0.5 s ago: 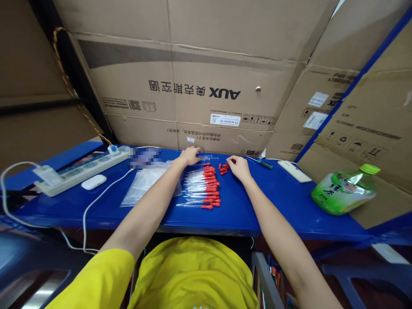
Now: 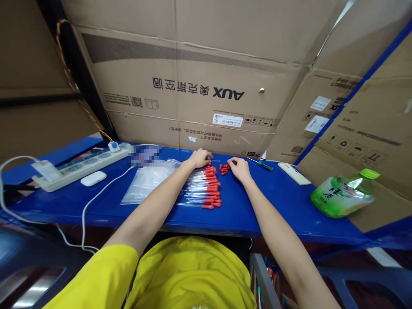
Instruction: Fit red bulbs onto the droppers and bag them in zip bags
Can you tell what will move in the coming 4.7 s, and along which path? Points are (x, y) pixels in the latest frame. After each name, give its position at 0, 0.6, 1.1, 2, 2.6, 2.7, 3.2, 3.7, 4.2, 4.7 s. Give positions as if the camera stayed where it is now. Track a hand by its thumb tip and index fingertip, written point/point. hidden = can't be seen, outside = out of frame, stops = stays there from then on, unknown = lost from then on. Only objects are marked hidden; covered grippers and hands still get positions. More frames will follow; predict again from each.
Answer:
clear glass dropper tube: hidden hidden hidden hidden (213, 151) (215, 148) (221, 154) (222, 152) (223, 154) (223, 155)
red rubber bulb: hidden hidden (225, 166) (226, 166) (227, 165) (230, 162) (230, 154) stops
left hand: (209, 162)/(213, 159) (208, 161)/(212, 161) (209, 161)/(212, 160) (210, 162)/(212, 162) (215, 154)/(217, 153) (218, 150)/(218, 150) (223, 155)/(221, 157) (223, 152)/(222, 155) (224, 155)/(224, 159) (223, 157)/(224, 159)
right hand: (229, 161)/(226, 163) (228, 163)/(225, 161) (225, 166)/(224, 164) (227, 166)/(224, 165) (229, 164)/(225, 164) (231, 162)/(227, 162) (228, 153)/(228, 154) (228, 153)/(228, 152) (228, 153)/(228, 153) (228, 154)/(227, 155)

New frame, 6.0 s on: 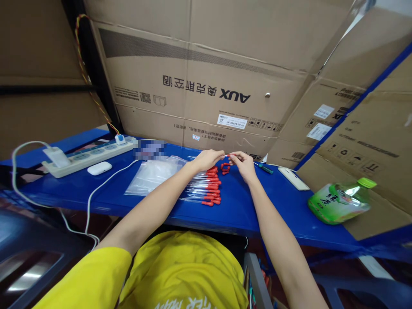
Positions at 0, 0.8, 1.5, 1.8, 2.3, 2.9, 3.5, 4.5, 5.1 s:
clear glass dropper tube: (224, 155) (223, 158) (225, 156) (224, 156) (224, 156) (215, 157) (198, 166) hidden hidden
red rubber bulb: (230, 156) (228, 159) (231, 157) (230, 157) (229, 157) (221, 158) (210, 164) stops
left hand: (224, 158)/(223, 160) (225, 160)/(223, 163) (223, 157)/(222, 160) (223, 157)/(222, 161) (225, 158)/(223, 162) (216, 158)/(215, 158) (206, 159)/(205, 161) stops
right hand: (230, 156)/(230, 156) (228, 159)/(228, 159) (232, 157)/(231, 156) (231, 157)/(231, 157) (230, 158)/(229, 157) (222, 159)/(222, 157) (228, 158)/(225, 160) (227, 167)/(225, 169) (230, 164)/(228, 166)

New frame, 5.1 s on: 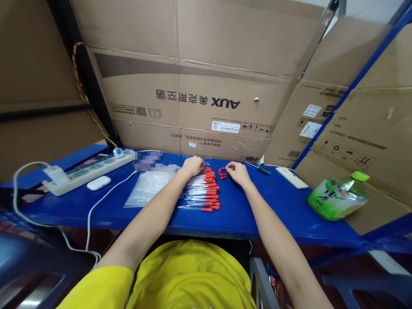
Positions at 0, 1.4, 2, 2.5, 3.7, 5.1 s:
clear glass dropper tube: (204, 164) (219, 157) (219, 158) stops
red rubber bulb: (229, 167) (226, 157) stops
left hand: (202, 168)/(203, 168) (220, 159)/(220, 163) (221, 159)/(218, 166) (220, 162)/(219, 166) (217, 160)/(218, 163) (220, 162)/(219, 162)
right hand: (227, 169)/(226, 170) (225, 157)/(226, 157) (224, 159)/(221, 158) (224, 160)/(222, 159) (225, 159)/(226, 158) (226, 160)/(226, 158)

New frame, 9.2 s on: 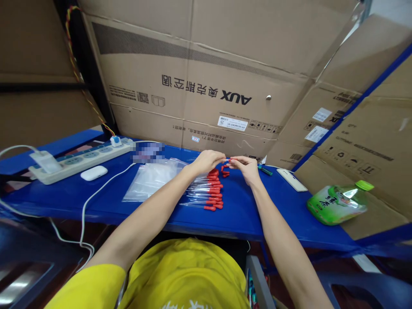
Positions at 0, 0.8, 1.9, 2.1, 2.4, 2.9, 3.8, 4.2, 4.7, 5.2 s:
clear glass dropper tube: (225, 159) (224, 158) (224, 160) (224, 160) (224, 160) (222, 158) (221, 159) (220, 159) (221, 160) (201, 169)
red rubber bulb: (230, 160) (231, 159) (229, 160) (229, 160) (229, 160) (228, 158) (228, 159) (227, 159) (227, 160) (214, 166)
left hand: (226, 160)/(223, 164) (224, 160)/(221, 161) (224, 162)/(220, 166) (224, 162)/(220, 166) (224, 162)/(221, 166) (223, 160)/(220, 163) (223, 159)/(221, 164) (223, 159)/(222, 164) (223, 160)/(221, 166) (212, 156)/(209, 160)
right hand: (231, 161)/(231, 160) (230, 162)/(229, 160) (230, 162)/(229, 160) (230, 162)/(229, 161) (229, 162)/(228, 161) (229, 162)/(227, 159) (230, 161)/(229, 160) (230, 161)/(229, 161) (229, 162)/(228, 162) (220, 164)/(219, 164)

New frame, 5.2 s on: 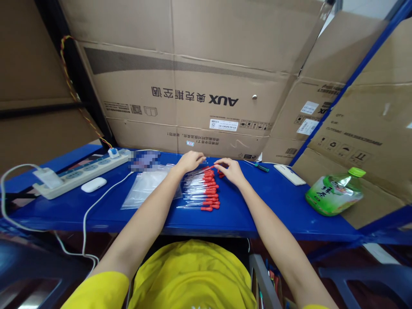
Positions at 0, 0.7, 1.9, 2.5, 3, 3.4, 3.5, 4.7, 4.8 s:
clear glass dropper tube: hidden (200, 161) (207, 154) (216, 154) (218, 155) (219, 156) (219, 155) (217, 159) (217, 159)
red rubber bulb: hidden hidden (226, 163) (222, 155) (223, 156) (226, 156) (225, 156) (224, 159) (224, 160)
left hand: (206, 158)/(204, 162) (198, 163)/(198, 164) (209, 152)/(209, 156) (217, 154)/(215, 161) (219, 158)/(216, 164) (220, 158)/(218, 163) (220, 158)/(217, 164) (217, 161)/(217, 165) (217, 161)/(217, 165)
right hand: (214, 165)/(214, 165) (224, 164)/(221, 163) (226, 165)/(222, 163) (222, 156)/(222, 155) (222, 157)/(222, 155) (222, 157)/(222, 156) (222, 157)/(222, 156) (224, 160)/(223, 159) (223, 160)/(223, 159)

